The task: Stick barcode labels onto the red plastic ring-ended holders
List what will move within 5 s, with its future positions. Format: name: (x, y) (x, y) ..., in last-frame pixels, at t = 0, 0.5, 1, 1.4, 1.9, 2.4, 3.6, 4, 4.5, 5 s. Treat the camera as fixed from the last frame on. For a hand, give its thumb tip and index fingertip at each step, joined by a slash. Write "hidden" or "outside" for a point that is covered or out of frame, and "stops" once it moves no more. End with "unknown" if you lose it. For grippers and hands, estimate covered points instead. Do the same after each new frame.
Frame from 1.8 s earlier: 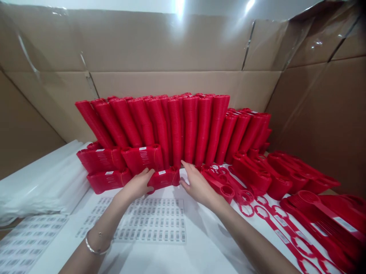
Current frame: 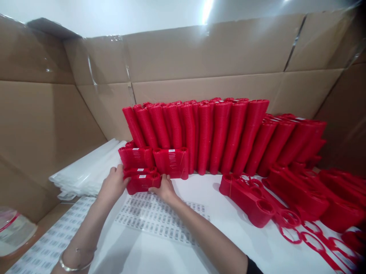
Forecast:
barcode label sheet: (160, 218) (161, 221) (173, 247) (173, 246) (173, 244) (175, 245) (192, 237) (188, 232) stops
left hand: (130, 177)/(126, 170) (156, 198)/(159, 200) (201, 229)/(203, 212) (212, 227)/(212, 225) (213, 223)/(212, 225) (215, 222)/(210, 222) (198, 214)/(194, 210) (197, 211)/(193, 212) (204, 213)/(205, 204) (203, 215)/(210, 206)
right hand: (149, 190)/(156, 177) (168, 238)/(167, 210) (217, 238)/(211, 209) (220, 228)/(214, 222) (220, 226)/(219, 229) (221, 223)/(220, 230) (235, 211)/(235, 218) (234, 213)/(234, 220) (236, 221)/(235, 227) (232, 232)/(227, 223)

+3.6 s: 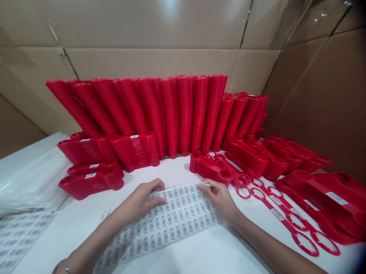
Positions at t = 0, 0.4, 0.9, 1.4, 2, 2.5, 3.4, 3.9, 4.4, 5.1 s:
barcode label sheet: (160, 223) (156, 219) (153, 219) (154, 217) (147, 221) (158, 202) (163, 197) (163, 196) (165, 189) (165, 202)
left hand: (165, 199)/(161, 195) (163, 195)/(159, 198) (168, 196)/(169, 187) (167, 198)/(174, 187) (177, 209)/(186, 191) (164, 198)/(171, 185) (152, 194)/(160, 182) (152, 193)/(156, 182) (142, 186)/(148, 178) (131, 235)/(135, 230)
right hand: (200, 186)/(201, 193) (198, 188)/(199, 194) (199, 195)/(199, 201) (196, 207)/(191, 199) (193, 211)/(192, 213) (200, 200)/(200, 203) (207, 192)/(205, 194) (209, 191)/(206, 192) (211, 188)/(209, 189) (207, 221)/(201, 218)

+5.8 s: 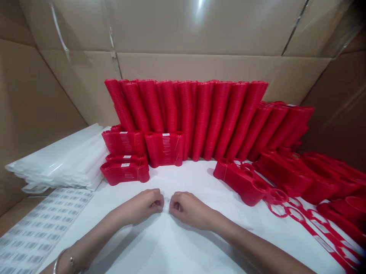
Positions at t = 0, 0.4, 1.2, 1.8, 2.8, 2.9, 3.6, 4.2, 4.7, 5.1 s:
left hand: (159, 207)/(159, 212) (161, 207)/(162, 208) (168, 209)/(162, 207) (156, 201)/(153, 195) (145, 204)/(148, 206) (144, 202)/(147, 206) (149, 196)/(148, 202) (151, 201)/(148, 202) (150, 205)/(149, 203) (145, 201)/(146, 201)
right hand: (176, 210)/(173, 216) (176, 210)/(175, 211) (176, 212)/(176, 213) (177, 207)/(175, 203) (161, 206)/(160, 210) (160, 207)/(160, 211) (163, 203)/(163, 206) (162, 205)/(163, 207) (162, 207)/(162, 208) (164, 205)/(165, 207)

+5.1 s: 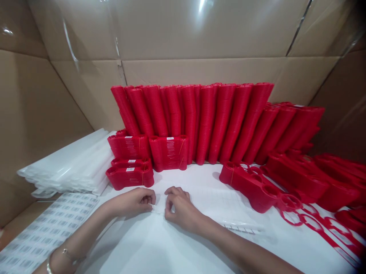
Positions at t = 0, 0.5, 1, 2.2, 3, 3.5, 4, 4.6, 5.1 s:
barcode label sheet: (190, 205) (190, 206) (190, 205) (200, 206) (200, 205) (205, 209) (172, 227) (167, 222) (167, 222)
short unlabelled stack of red holders: (248, 186) (248, 186) (248, 186) (248, 186) (248, 186) (248, 186) (248, 186) (246, 185) (238, 190)
left hand: (150, 207)/(151, 207) (150, 204)/(150, 206) (148, 206)/(150, 211) (176, 214)/(172, 219) (177, 211)/(171, 218) (174, 214)/(168, 221) (152, 195)/(144, 199) (220, 191)/(227, 174) (231, 169)/(228, 174)
right hand: (169, 211)/(170, 213) (169, 211)/(169, 213) (167, 211)/(170, 216) (247, 234)/(244, 238) (247, 232)/(246, 235) (264, 236)/(268, 246) (269, 245)/(246, 197) (257, 187)/(254, 171) (251, 192)/(242, 181)

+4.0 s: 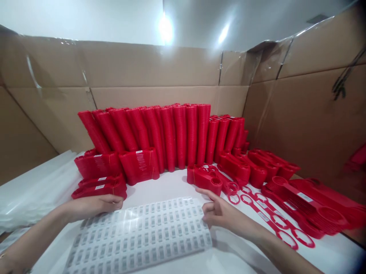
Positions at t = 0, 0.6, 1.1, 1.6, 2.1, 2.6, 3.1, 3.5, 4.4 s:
barcode label sheet: (143, 234) (143, 225) stops
short unlabelled stack of red holders: (204, 180) (202, 181) (198, 187) (183, 189) (183, 192) (183, 193) (183, 193) (182, 194) (176, 192)
left hand: (120, 204)/(112, 210) (178, 189)/(183, 175) (190, 171)/(189, 175) (171, 164)/(168, 169) (172, 179)/(168, 182) unknown
right hand: (205, 219)/(197, 189) (206, 181)/(205, 169) (202, 186)/(198, 179) (192, 194)/(188, 192) (192, 195)/(186, 190) (191, 200)/(187, 191) (194, 206)/(192, 194) (190, 196)/(189, 195) (191, 172)/(189, 166)

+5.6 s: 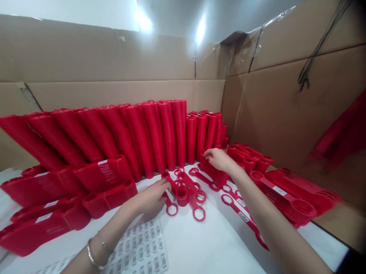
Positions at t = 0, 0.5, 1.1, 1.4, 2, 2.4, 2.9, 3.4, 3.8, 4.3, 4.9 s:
large labelled red ring-ended holder: (241, 203) (241, 203) (241, 203) (241, 203) (241, 203) (241, 203) (244, 205) (243, 202) (242, 214) stops
large labelled red ring-ended holder: (258, 212) (258, 212) (258, 212) (258, 212) (258, 212) (258, 212) (258, 212) (258, 212) (258, 212) (257, 213) (251, 212)
right hand: (210, 160)/(203, 159) (215, 164)/(214, 158) (220, 160)/(216, 161) (240, 151)/(232, 151) (253, 161)/(242, 162) (260, 217)/(254, 217) (259, 221)/(251, 211) (262, 221)/(252, 208) (258, 235)/(247, 225) (269, 222)/(267, 224) (262, 222)/(256, 215)

